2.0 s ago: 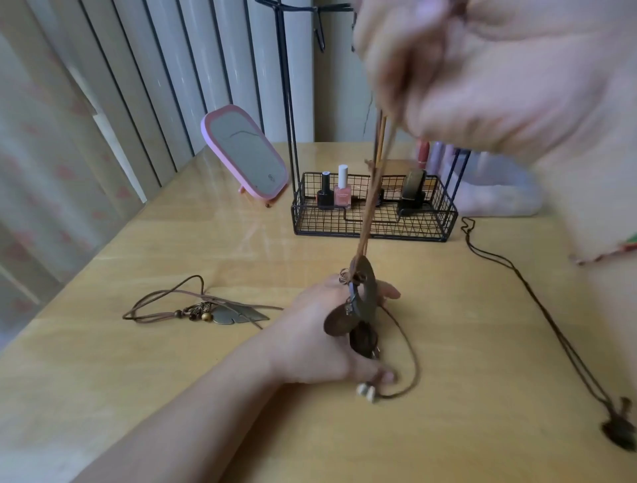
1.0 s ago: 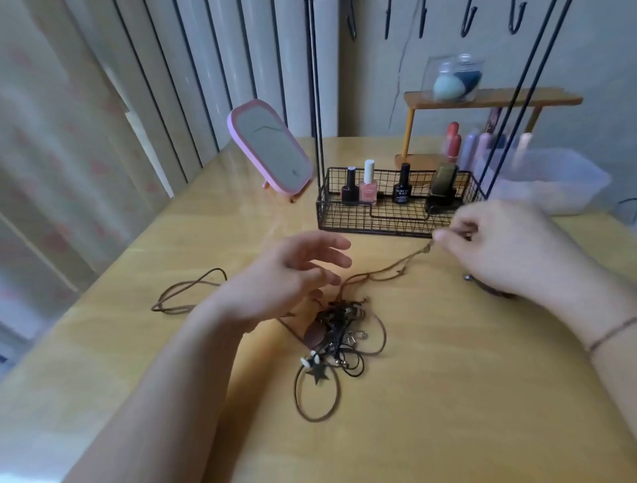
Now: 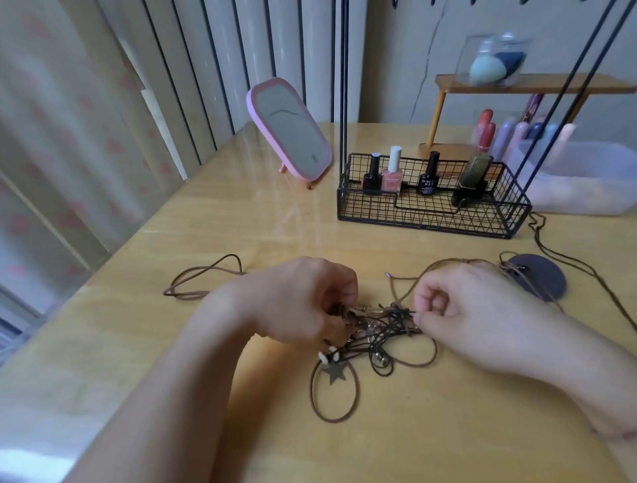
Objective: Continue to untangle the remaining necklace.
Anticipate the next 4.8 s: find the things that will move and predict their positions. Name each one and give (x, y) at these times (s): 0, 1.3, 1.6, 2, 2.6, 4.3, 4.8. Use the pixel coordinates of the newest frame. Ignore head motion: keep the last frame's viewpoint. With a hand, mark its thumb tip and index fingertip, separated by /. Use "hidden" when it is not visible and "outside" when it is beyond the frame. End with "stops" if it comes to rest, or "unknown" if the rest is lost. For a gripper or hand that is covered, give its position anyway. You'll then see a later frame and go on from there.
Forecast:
tangled bunch of cord necklaces with pendants: (373, 334) (382, 335) (389, 334) (379, 305) (390, 304) (430, 325) (405, 293)
left hand: (346, 325)/(346, 310) (319, 258)/(314, 269) (348, 236)/(343, 256) (300, 207)/(329, 215) (307, 236)/(328, 252) (237, 278)/(242, 279) unknown
right hand: (415, 314)/(425, 324) (407, 349)/(408, 328) (436, 316)/(407, 283) (444, 286)/(438, 298) (516, 232)/(492, 275) (514, 237)/(529, 230) (492, 263)/(504, 251)

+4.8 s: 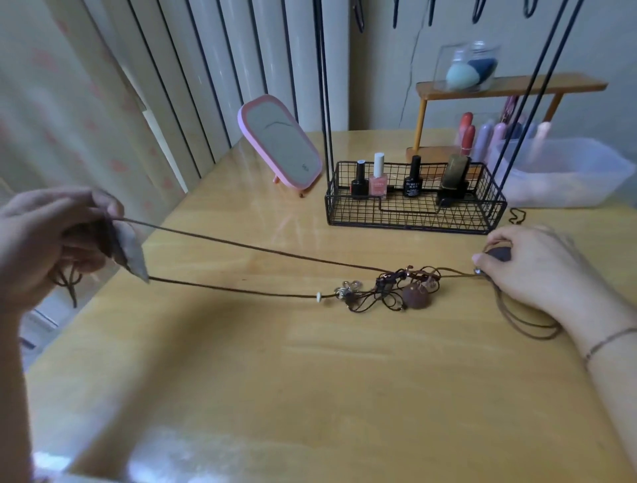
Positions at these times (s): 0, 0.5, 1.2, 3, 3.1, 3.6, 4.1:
tangled bunch of cord necklaces with pendants: (393, 291) (396, 313) (373, 311) hidden hidden (367, 327) (362, 315)
right hand: (471, 258)/(483, 247) (473, 320)/(458, 268) (357, 298)/(361, 291) unknown

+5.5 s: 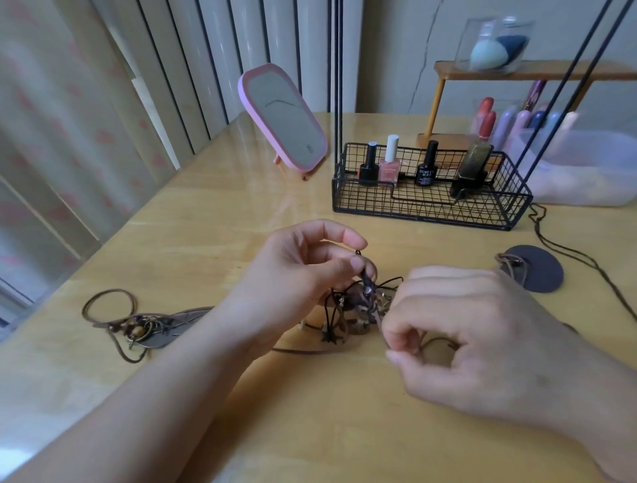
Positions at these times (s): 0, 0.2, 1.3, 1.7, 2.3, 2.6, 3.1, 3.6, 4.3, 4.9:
tangled bunch of cord necklaces with pendants: (358, 304) (365, 302) (387, 303) (417, 341) (386, 378) (390, 391) (395, 381) (392, 316) (322, 339) (320, 334)
left hand: (362, 264)/(361, 248) (361, 256)/(357, 242) (282, 243)/(304, 249) (272, 243)/(298, 245) (356, 359)/(362, 336) (373, 383)/(354, 358) (391, 351)/(388, 341) (359, 298)/(383, 211) (328, 306)/(397, 200) (380, 268)/(388, 318)
right hand: (392, 349)/(409, 351) (400, 340)/(430, 361) (459, 330)/(457, 333) unknown

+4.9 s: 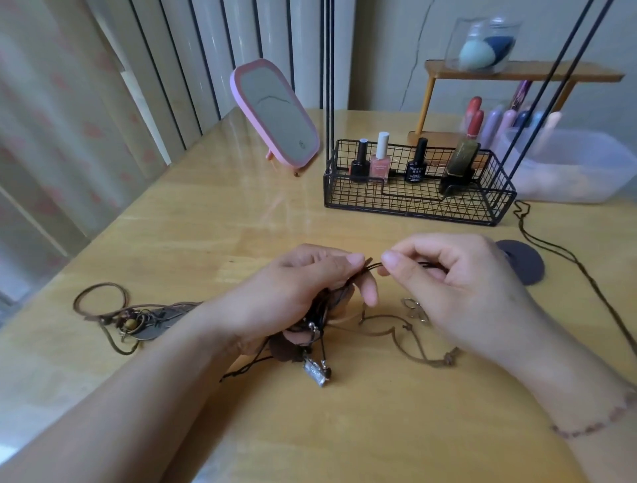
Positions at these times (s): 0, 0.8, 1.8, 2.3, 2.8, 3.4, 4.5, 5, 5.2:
tangled bunch of cord necklaces with pendants: (311, 324) (312, 293) (322, 329) (337, 321) (349, 304) (358, 293) (369, 292) (369, 290) (357, 301)
left hand: (368, 259)/(376, 307) (348, 221)/(363, 241) (376, 282)/(373, 312) (337, 302)/(390, 265) (356, 285)/(367, 250) (363, 261)/(345, 271) (367, 270)/(369, 273) unknown
right hand: (382, 251)/(384, 280) (400, 271)/(398, 252) (513, 173)/(511, 212) (436, 228)/(435, 233) (351, 284)/(379, 312) (367, 264)/(367, 269) (372, 265)/(369, 275) (392, 272)/(395, 294) (389, 278)/(392, 290)

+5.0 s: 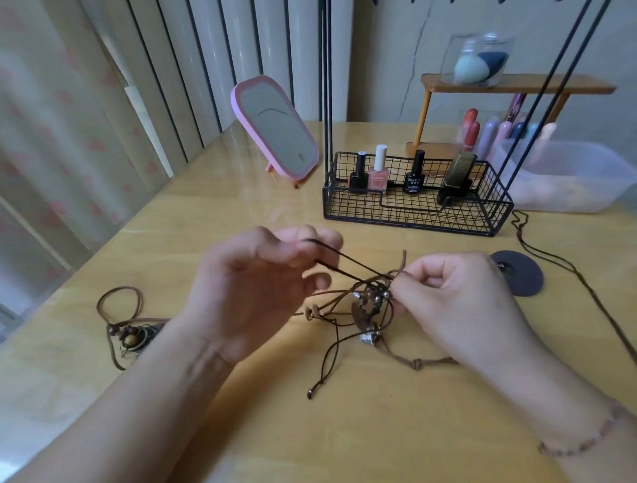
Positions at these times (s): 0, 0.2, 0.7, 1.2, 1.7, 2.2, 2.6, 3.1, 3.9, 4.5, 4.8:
tangled bunch of cord necklaces with pendants: (368, 304) (356, 315) (354, 351) (347, 355) (349, 353) (349, 356) (351, 355) (349, 356) (343, 355) (345, 338) (342, 330)
right hand: (391, 285)/(394, 308) (388, 291)/(391, 303) (363, 311)/(366, 310) (366, 276)/(358, 283) (385, 279)/(389, 299) (416, 249)/(409, 262) (401, 255)/(401, 267) (417, 246)/(407, 264) (438, 238)/(421, 244) (575, 154)/(541, 163) (538, 171)/(524, 186)

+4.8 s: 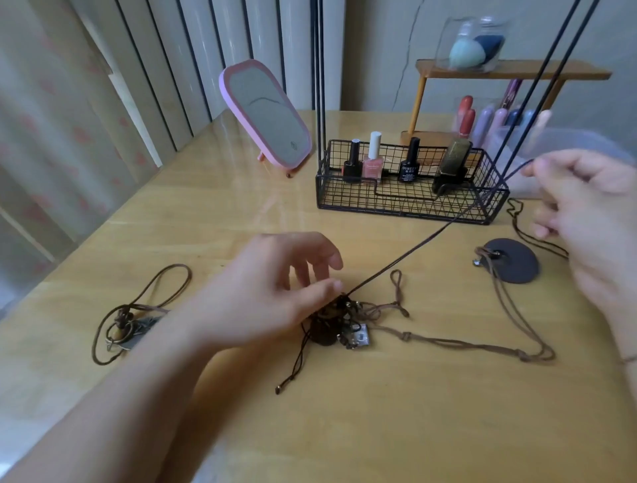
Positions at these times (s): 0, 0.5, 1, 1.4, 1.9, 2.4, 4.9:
tangled bunch of cord necklaces with pendants: (336, 321) (335, 319) (335, 314) (331, 296) (346, 291) (348, 295) hidden
left hand: (339, 280)/(340, 275) (325, 293)/(335, 292) (331, 267)/(331, 279) (320, 228)/(324, 236) (346, 283)/(356, 214) (353, 283)/(353, 218) unknown
right hand: (535, 156)/(522, 171) (410, 242)/(401, 218) (349, 292)/(338, 296) (367, 268)/(354, 277) (371, 261)/(365, 268) (397, 278)/(402, 283) unknown

